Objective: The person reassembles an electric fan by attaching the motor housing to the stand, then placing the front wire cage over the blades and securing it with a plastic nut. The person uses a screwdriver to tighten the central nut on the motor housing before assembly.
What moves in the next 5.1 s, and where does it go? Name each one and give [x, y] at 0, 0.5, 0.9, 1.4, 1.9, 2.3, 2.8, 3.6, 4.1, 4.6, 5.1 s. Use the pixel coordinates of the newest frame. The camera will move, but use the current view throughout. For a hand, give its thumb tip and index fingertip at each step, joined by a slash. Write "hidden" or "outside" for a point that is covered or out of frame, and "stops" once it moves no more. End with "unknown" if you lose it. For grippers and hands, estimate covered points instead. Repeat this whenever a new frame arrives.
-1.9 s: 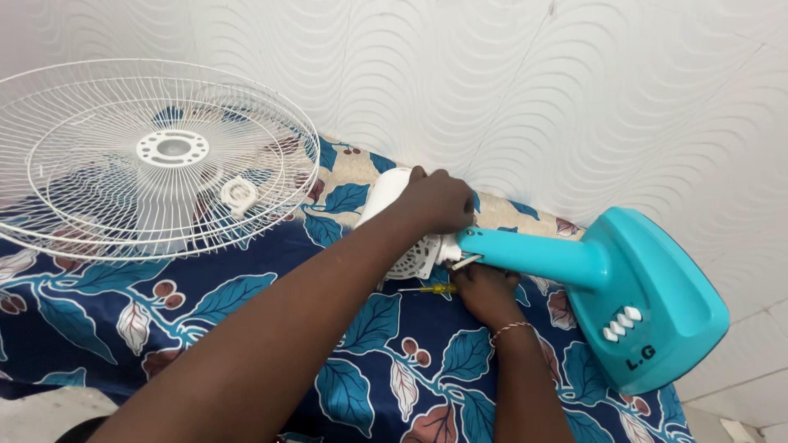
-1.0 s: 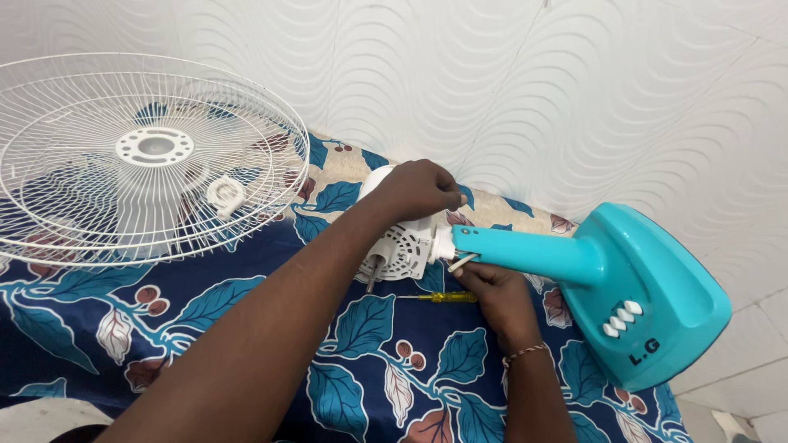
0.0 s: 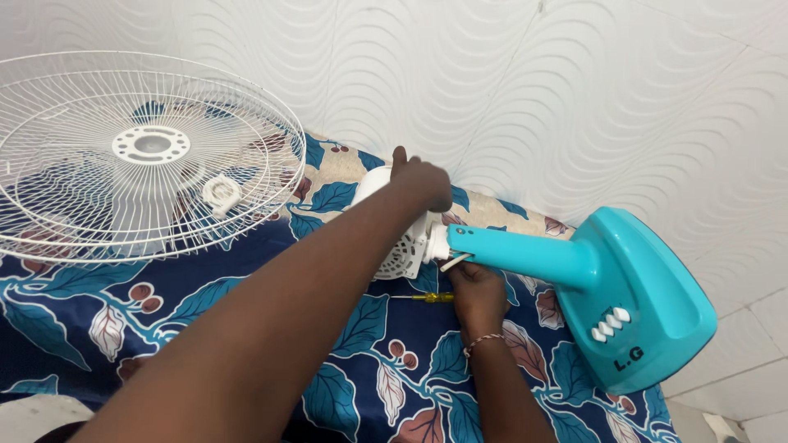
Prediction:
left hand: [431, 199]/[431, 195] [428, 218]/[432, 210] [431, 218]/[430, 213] [438, 202]/[449, 202] [468, 175]/[471, 163] [465, 198]/[457, 187] [441, 196]/[441, 177] [444, 188]/[435, 184] [445, 192]/[436, 188] [456, 229]/[455, 218] [455, 231]/[446, 224]
right hand: [447, 267]/[450, 264] [448, 268]/[450, 264] [454, 264]/[451, 268] [448, 275]/[450, 270] [484, 251]/[473, 243] [469, 203]/[477, 181] [468, 214]/[450, 218] [435, 219]/[450, 187] [433, 217]/[434, 212] [464, 249]/[463, 234] [458, 258]/[490, 260]

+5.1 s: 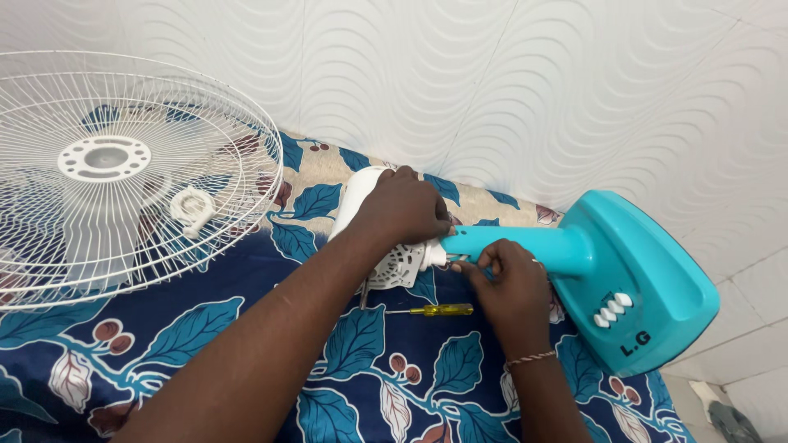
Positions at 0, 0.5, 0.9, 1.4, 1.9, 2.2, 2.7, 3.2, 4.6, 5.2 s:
teal fan stand with base: [601, 271] [601, 271] [601, 271] [601, 271] [601, 271] [601, 271] [601, 271] [601, 271] [611, 259] [599, 243]
white fan motor housing: [384, 231] [386, 235] [381, 233] [385, 239] [385, 239] [385, 239] [385, 239] [385, 239] [406, 239] [397, 222]
left hand: [449, 235]/[439, 227] [445, 222]/[438, 213] [446, 228]/[431, 217] [430, 196]/[434, 191] [436, 190]/[430, 189] [437, 187]/[432, 186] [421, 178]/[428, 171] [290, 289]/[298, 273] [422, 207]/[420, 185] [420, 189]/[406, 172]
right hand: [453, 266]/[488, 266] [465, 262]/[483, 269] [468, 265]/[477, 253] [442, 234]/[432, 223] [433, 222]/[453, 194] [444, 209]/[445, 209] [473, 183]/[467, 183] [435, 228]/[427, 217] [473, 245]/[471, 215] [478, 240]/[490, 198]

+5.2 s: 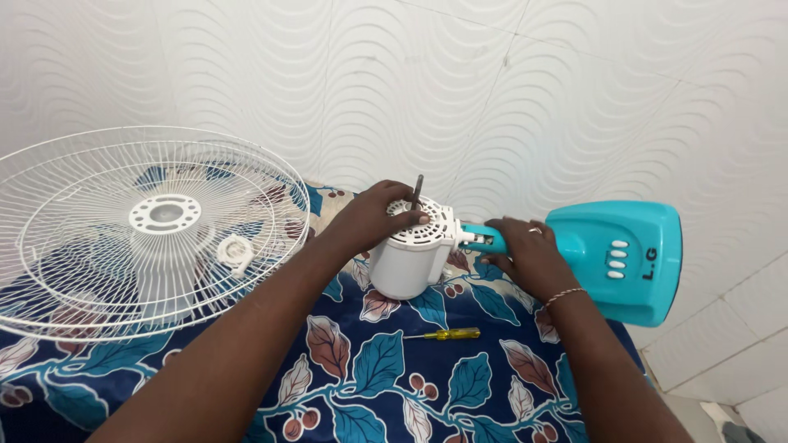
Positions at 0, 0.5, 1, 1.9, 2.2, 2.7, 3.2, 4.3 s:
white wire cage with perforated hub: [165, 214] [165, 214] [165, 214] [165, 214] [165, 225] [152, 193] [290, 125] [415, 188]
left hand: [427, 221]/[414, 208] [424, 224]/[413, 207] [426, 224]/[415, 199] [163, 208]/[137, 186] [39, 236]/outside outside [109, 150]/[91, 111] [260, 168]/[252, 160]
right hand: [481, 262]/[488, 225] [486, 270]/[482, 240] [478, 270]/[480, 232] [287, 208]/[296, 191] [303, 235]/[338, 225] [304, 215]/[323, 187] [473, 131]/[488, 116] [600, 199]/[591, 201]

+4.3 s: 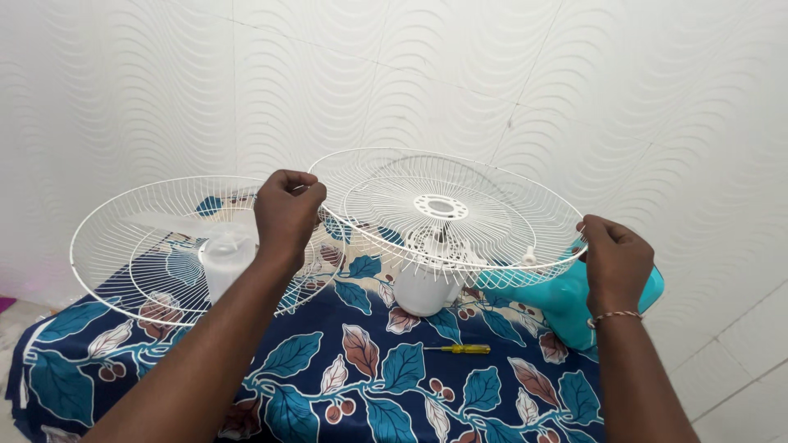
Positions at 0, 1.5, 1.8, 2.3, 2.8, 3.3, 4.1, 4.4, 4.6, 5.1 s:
white wire cage with perforated hub: [440, 207] [446, 242] [445, 248] [446, 244] [439, 237] [439, 231] [444, 235] stops
left hand: [322, 188]/[315, 183] [339, 200]/[329, 185] [327, 213]/[320, 200] [327, 214]/[318, 236] [320, 204]/[309, 206] [326, 197]/[316, 188] [336, 185]/[332, 187] [344, 181]/[335, 184] [341, 185]/[335, 188] [338, 181]/[343, 184]
right hand: [587, 222]/[581, 224] [590, 271]/[572, 289] [590, 261]/[586, 260] [592, 237]/[584, 223] [568, 241]/[557, 230] [566, 225]/[549, 221] [571, 244]/[557, 239] [566, 247]/[548, 243] [566, 247]/[552, 243] [570, 250]/[566, 245]

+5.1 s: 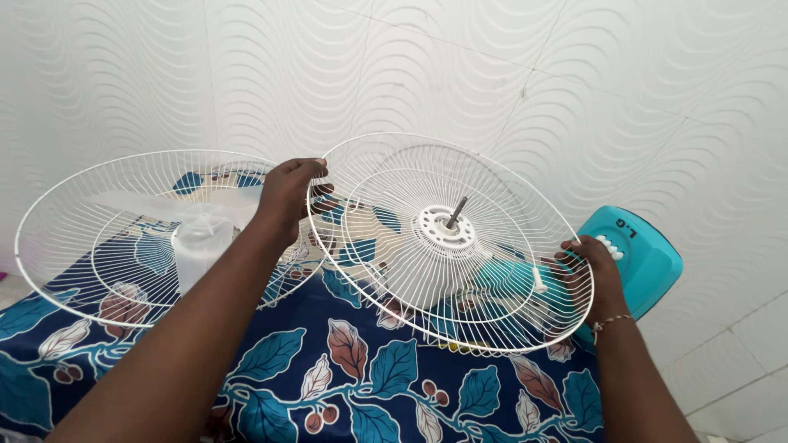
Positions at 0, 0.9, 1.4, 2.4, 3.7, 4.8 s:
white plastic nut: hidden hidden [271, 251] [271, 251] [258, 231] [464, 198]
left hand: [319, 165]/[326, 167] [335, 147]/[336, 148] [339, 165]/[332, 159] [241, 263]/[228, 221] [212, 235]/[191, 210] [441, 247]/[445, 215]
right hand: [579, 243]/[574, 236] [588, 257]/[576, 259] [601, 214]/[598, 224] [252, 236]/[254, 224] [239, 246]/[267, 213] [450, 218]/[471, 189]

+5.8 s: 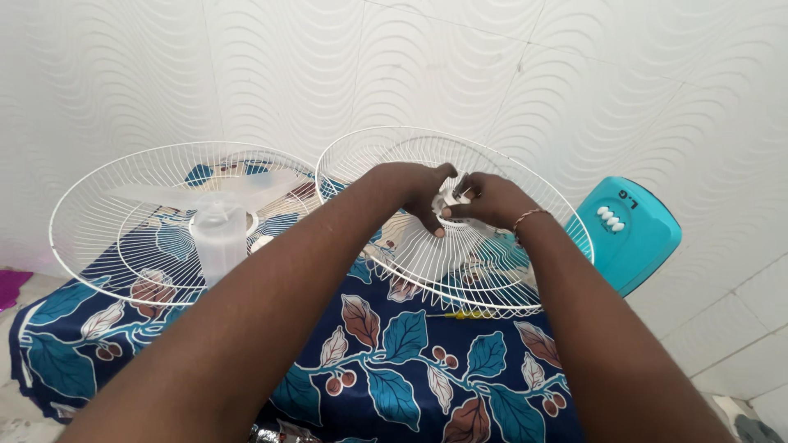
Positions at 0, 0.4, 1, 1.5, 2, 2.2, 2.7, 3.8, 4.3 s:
left hand: [436, 239]/[446, 179] [431, 244]/[438, 196] [431, 244]/[437, 191] [431, 243]/[445, 192] [431, 242]/[435, 190] [430, 242]/[440, 185] [432, 241]/[430, 191] [431, 240]/[433, 185] [433, 242]/[439, 178]
right hand: [445, 217]/[460, 195] [450, 214]/[452, 198] [438, 217]/[454, 194] [445, 208]/[442, 192] [445, 213]/[457, 193] [456, 211]/[461, 199] [446, 217]/[453, 194] stops

